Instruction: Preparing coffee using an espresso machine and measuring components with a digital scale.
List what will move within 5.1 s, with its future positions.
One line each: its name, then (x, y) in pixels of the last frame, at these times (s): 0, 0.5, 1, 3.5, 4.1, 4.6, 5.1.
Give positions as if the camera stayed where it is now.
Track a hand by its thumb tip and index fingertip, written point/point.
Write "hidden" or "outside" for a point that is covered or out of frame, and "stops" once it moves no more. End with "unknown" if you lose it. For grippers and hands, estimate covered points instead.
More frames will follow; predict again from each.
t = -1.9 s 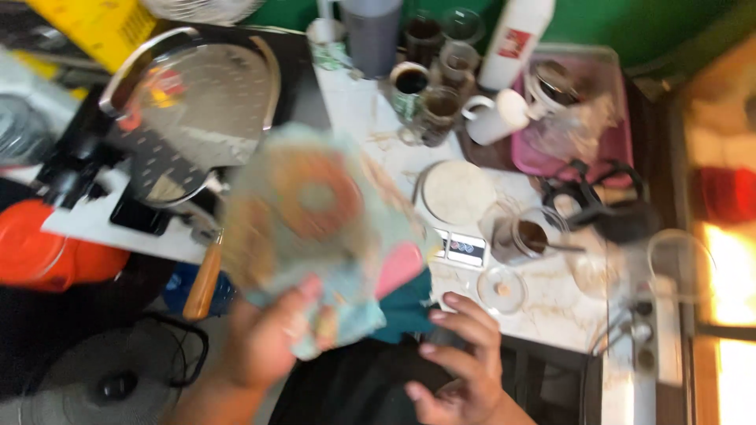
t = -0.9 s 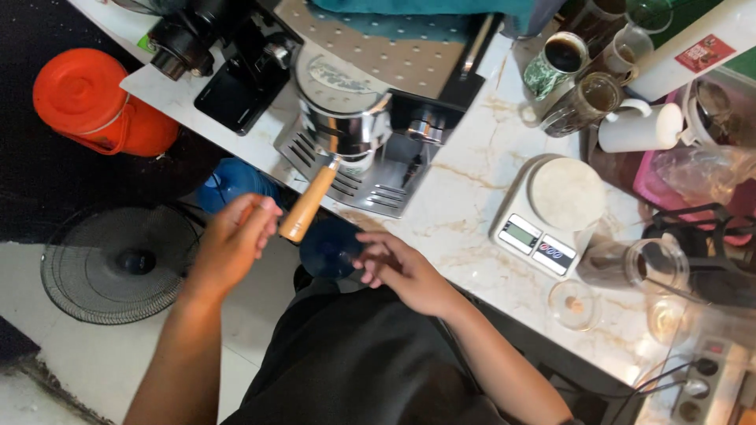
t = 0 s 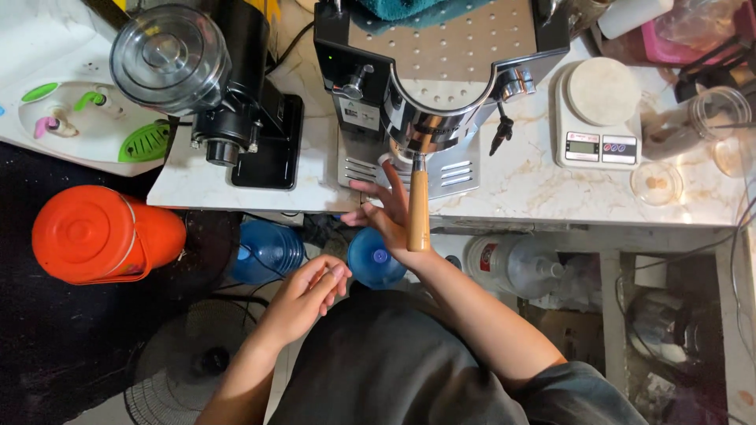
portafilter with wooden handle: (419, 181) (419, 181) (419, 181) (403, 173) (408, 185) (403, 179) (397, 183)
white mug with green pattern: (402, 163) (402, 163) (400, 161) (723, 300) (597, 122) (587, 105) (593, 104)
left hand: (339, 268)/(349, 278) (352, 271)/(360, 284) (354, 269)/(364, 281) (412, 202)/(398, 221) (417, 210)/(399, 225) (406, 212)/(406, 215) (409, 215)/(403, 216)
right hand: (370, 205)/(386, 159) (397, 202)/(401, 174) (418, 188)/(408, 191) outside (629, 140)/(611, 151) (604, 121)/(586, 131) (607, 121)/(634, 116)

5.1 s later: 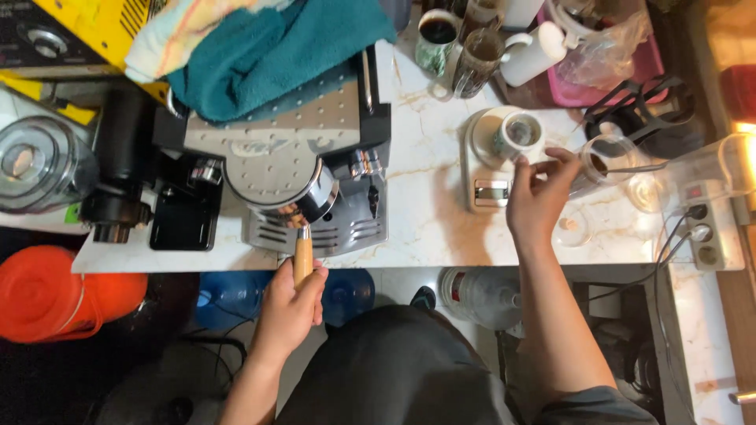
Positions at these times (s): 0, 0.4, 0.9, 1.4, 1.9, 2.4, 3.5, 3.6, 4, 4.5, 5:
portafilter with wooden handle: (304, 242) (294, 249) (301, 259) (300, 258) (299, 254) (300, 245) (319, 235) (320, 235) (311, 235) (297, 230) (284, 224)
clear plastic cup with coffee grounds and black stirrer: hidden outside outside outside outside hidden (421, 199) stops
left hand: (324, 270)/(322, 269) (312, 273)/(312, 275) (320, 277)/(318, 281) (321, 274)/(319, 278) (320, 272)/(318, 276) (320, 263)/(319, 268) (337, 269)/(338, 255) (336, 268)/(338, 252) (323, 251)/(325, 257) (303, 254)/(307, 254) (282, 250)/(290, 247)
right hand: (522, 157)/(547, 151) outside outside outside outside unknown

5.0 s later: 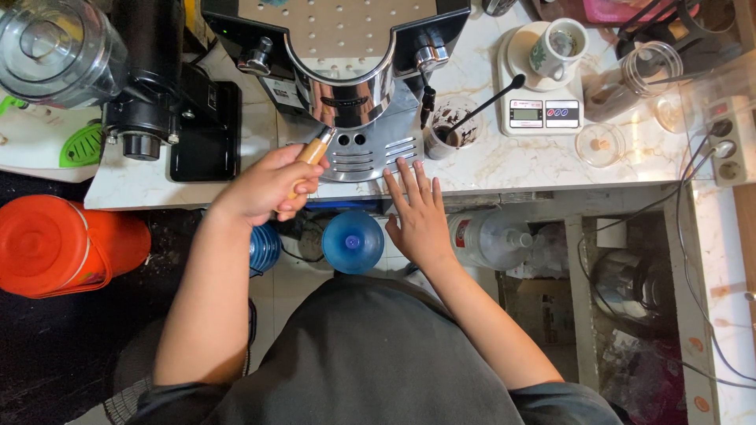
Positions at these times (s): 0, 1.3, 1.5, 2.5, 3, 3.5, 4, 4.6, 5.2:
portafilter with wooden handle: (319, 142) (347, 154) (365, 164) (482, 121) (506, 129) (502, 128) (480, 142) (484, 125) (476, 125)
clear plastic cup with coffee grounds and black stirrer: (449, 129) (464, 146) (470, 149) (486, 116) stops
left hand: (319, 169)/(325, 168) (336, 184)/(341, 183) (351, 195)/(357, 192) (482, 155)/(468, 156) (501, 160)/(484, 143) (501, 158)/(484, 144) (482, 167)/(481, 169) (481, 149)/(491, 155) (478, 153)/(481, 159)
right hand: (393, 219)/(386, 170) (442, 165)/(485, 122) (450, 167)/(493, 124) (523, 161)/(546, 97) (517, 157)/(533, 100) (512, 155)/(516, 107) (503, 149)/(505, 114) (489, 129)/(494, 94) (512, 135)/(504, 124)

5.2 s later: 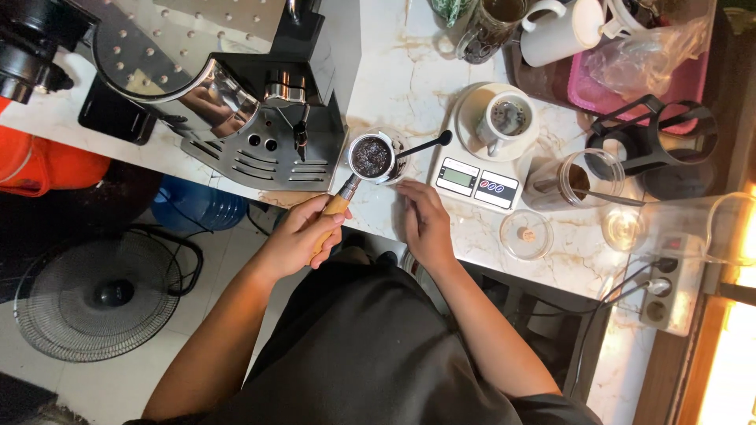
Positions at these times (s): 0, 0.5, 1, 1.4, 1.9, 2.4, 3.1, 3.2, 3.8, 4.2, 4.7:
portafilter with wooden handle: (351, 187) (319, 182) (326, 183) (330, 179) (335, 179) (327, 187) (318, 181) (319, 179) (334, 193) (325, 194) (306, 182)
left hand: (340, 216)/(347, 222) (294, 213)/(292, 190) (300, 212)/(299, 181) (305, 211)/(305, 178) (307, 207)/(306, 176) (300, 215)/(298, 184) (291, 216)/(298, 191) (292, 216)/(309, 198) (302, 211)/(333, 221) (304, 210)/(327, 227) (287, 201)/(309, 219)
right hand: (406, 205)/(400, 192) (387, 213)/(388, 195) (382, 214)/(395, 187) (383, 213)/(397, 186) (386, 212)/(401, 184) (391, 221)/(407, 194) (382, 218)/(401, 185) (379, 216)/(395, 184) (390, 213)/(404, 184) (389, 215)/(392, 210) (569, 223)/(563, 213)

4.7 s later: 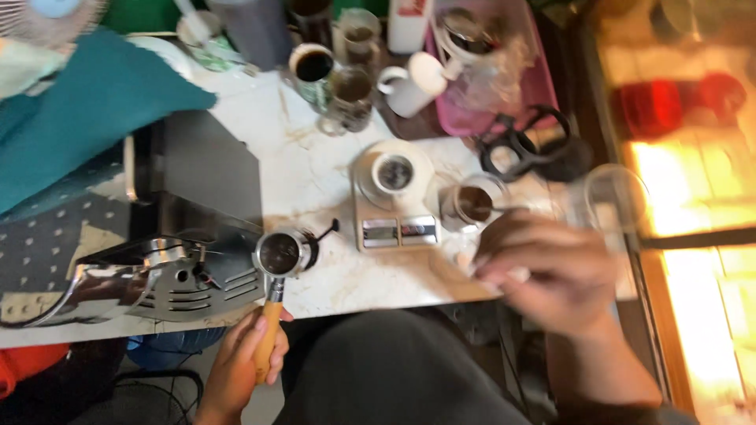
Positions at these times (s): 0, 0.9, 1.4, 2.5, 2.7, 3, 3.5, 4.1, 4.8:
portafilter with wooden handle: (275, 290) (266, 293) (253, 290) (565, 378) (571, 393) (542, 379) (321, 359) (270, 349) (266, 335)
long metal bar spoon with fork end: hidden outside outside outside outside outside (624, 367) (399, 316) (392, 339)
left hand: (263, 316)/(290, 322) (254, 310)/(277, 317) (238, 309)/(260, 319) (542, 374)/(535, 397) (549, 388)/(539, 410) (519, 378)/(515, 401) (302, 387)/(322, 390) (258, 395)/(276, 377) (255, 381)/(274, 365)
right hand: (487, 280)/(479, 273) (439, 343)/(438, 367) (472, 314)/(457, 334) outside outside outside outside (437, 370)/(435, 341) (369, 386)/(367, 358)

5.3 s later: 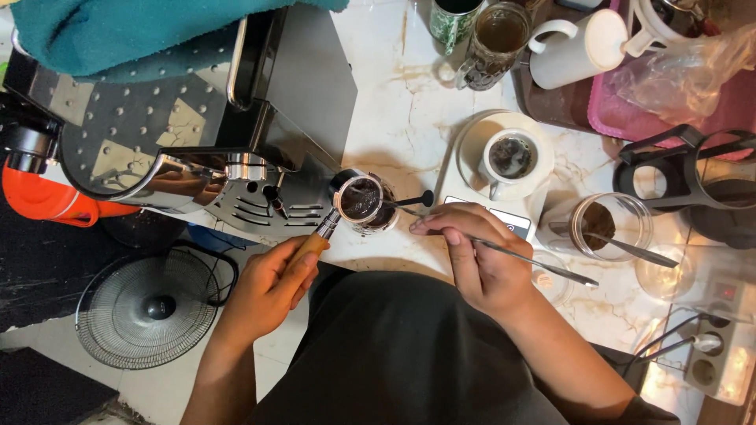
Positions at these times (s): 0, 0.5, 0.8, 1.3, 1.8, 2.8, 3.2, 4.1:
long metal bar spoon with fork end: (478, 240) (441, 275) (430, 289) (436, 279) (448, 270) (455, 275) (461, 268) (463, 265)
right hand: (449, 223)/(435, 222) (420, 254)/(415, 239) (405, 271)/(398, 255) (417, 263)/(404, 248) (431, 260)/(414, 247) (433, 264)/(415, 253) (432, 258)/(414, 249) (440, 257)/(421, 246)

